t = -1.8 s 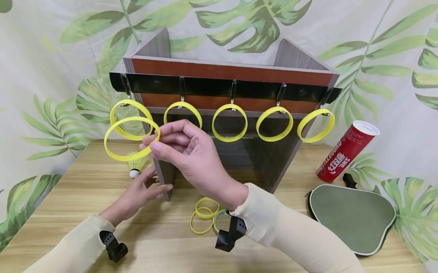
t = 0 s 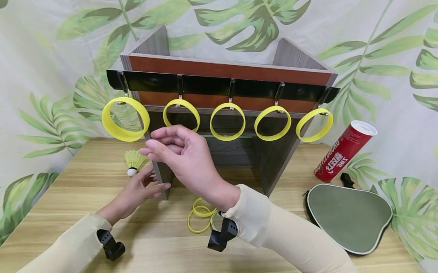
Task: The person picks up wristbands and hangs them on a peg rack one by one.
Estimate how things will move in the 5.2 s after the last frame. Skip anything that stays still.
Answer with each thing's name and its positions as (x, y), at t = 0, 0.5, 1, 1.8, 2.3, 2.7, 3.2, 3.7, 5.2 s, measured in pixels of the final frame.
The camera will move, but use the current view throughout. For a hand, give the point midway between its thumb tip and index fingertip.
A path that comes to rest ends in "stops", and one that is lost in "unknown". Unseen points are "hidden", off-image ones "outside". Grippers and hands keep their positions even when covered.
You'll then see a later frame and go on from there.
yellow wristband: (204, 207) (204, 207) (204, 207) (205, 206) (202, 202) (198, 199) (188, 193) (183, 175) (182, 119)
right hand: (143, 141) (158, 169) (190, 189) (206, 200) (202, 192) (202, 190) (198, 184) (197, 170) (194, 134)

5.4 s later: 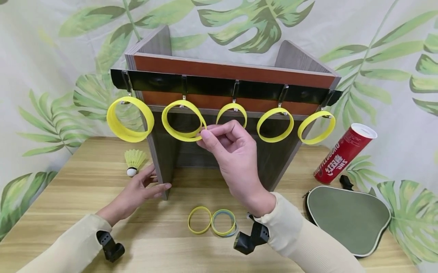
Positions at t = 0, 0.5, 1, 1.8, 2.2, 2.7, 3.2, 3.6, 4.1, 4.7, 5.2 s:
yellow wristband: (223, 222) (223, 222) (223, 222) (223, 222) (223, 222) (224, 221) (223, 220) (221, 218) (214, 201) (214, 170) (231, 135)
right hand: (198, 136) (198, 145) (197, 165) (223, 204) (223, 211) (222, 211) (222, 209) (221, 207) (219, 193) (223, 167) (243, 138)

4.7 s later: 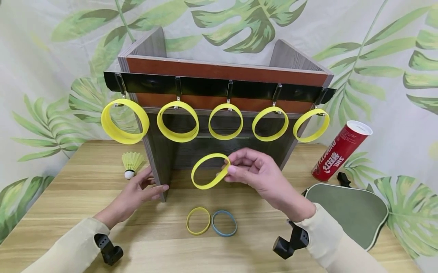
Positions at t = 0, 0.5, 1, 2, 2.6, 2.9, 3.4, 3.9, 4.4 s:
yellow wristband: (211, 171) (227, 135) (230, 120) (226, 122) stops
right hand: (219, 167) (239, 138) (239, 129) (229, 143) (205, 179) (196, 193) (189, 208) (189, 209) (191, 203)

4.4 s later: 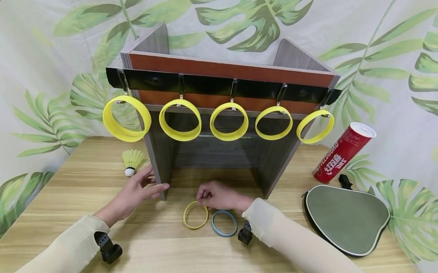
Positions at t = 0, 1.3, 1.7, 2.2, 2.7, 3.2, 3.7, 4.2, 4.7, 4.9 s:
yellow wristband: (196, 215) (220, 193) (235, 175) (265, 144) (283, 122) (273, 124) stops
right hand: (191, 202) (224, 187) (242, 173) (271, 149) (286, 134) (275, 137) (264, 145) (235, 173) (222, 200) (220, 209)

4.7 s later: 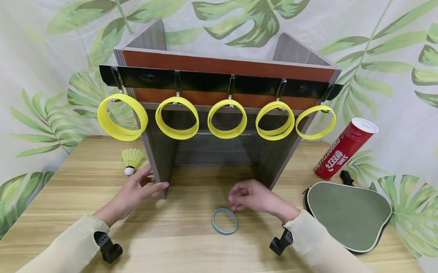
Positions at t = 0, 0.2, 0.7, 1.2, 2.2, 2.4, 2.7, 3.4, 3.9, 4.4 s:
blue wristband: (224, 221) (224, 221) (225, 221) (225, 221) (229, 205) (235, 199) (248, 187) (313, 142) (325, 123) (321, 124)
right hand: (222, 199) (220, 207) (223, 215) (224, 210) (231, 197) (237, 190) (253, 177) (322, 134) (336, 119) (327, 126)

